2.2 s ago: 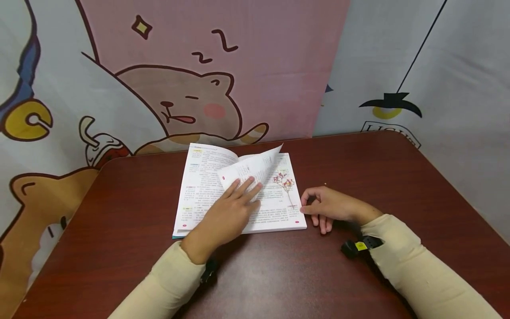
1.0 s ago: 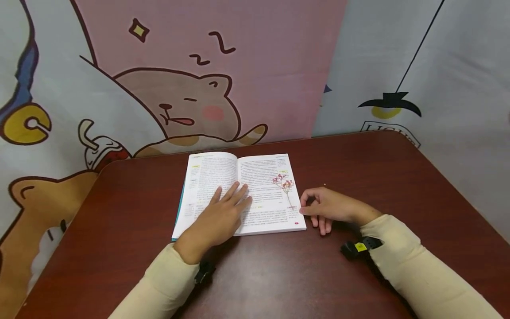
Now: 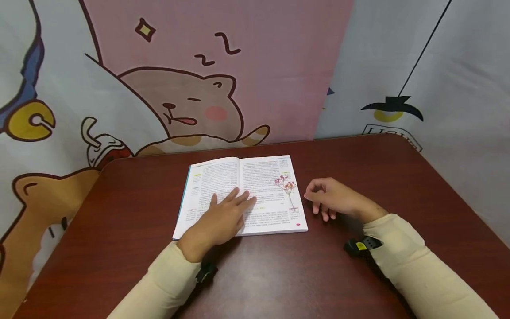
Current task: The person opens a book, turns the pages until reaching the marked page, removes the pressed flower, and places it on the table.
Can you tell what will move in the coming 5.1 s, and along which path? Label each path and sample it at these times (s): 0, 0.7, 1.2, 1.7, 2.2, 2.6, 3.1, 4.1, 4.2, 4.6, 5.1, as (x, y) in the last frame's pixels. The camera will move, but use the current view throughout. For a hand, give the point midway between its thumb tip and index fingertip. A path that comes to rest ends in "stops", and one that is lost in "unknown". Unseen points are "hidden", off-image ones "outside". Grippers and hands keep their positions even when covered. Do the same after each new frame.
pink pressed flower: (287, 188) (287, 188) (286, 186) (285, 186) (287, 187) (287, 187) (289, 185) (304, 183) (305, 184) (306, 186) (308, 188)
right hand: (310, 199) (303, 187) (300, 186) (299, 187) (300, 187) (301, 188) (303, 183) (318, 179) (319, 180) (320, 185) (322, 188)

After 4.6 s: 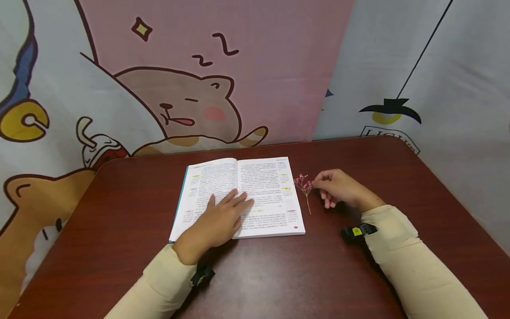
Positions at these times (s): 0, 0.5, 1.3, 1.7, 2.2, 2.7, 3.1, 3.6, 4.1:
right hand: (318, 187) (320, 190) (321, 189) (321, 186) (312, 191) (305, 206) (304, 210) stops

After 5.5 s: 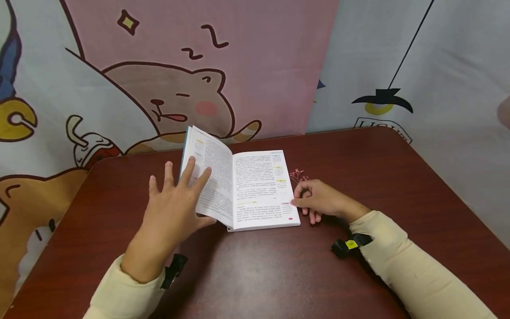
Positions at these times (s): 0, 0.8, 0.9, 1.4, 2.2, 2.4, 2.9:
paperback book with teal and white cover: (237, 188) (248, 188) (251, 188) (259, 189) (260, 181) (262, 181) hidden
left hand: (217, 196) (233, 183) (236, 182) (251, 178) (289, 188) (293, 192) unknown
right hand: (299, 203) (299, 204) (299, 204) (299, 203) (310, 188) (311, 187) unknown

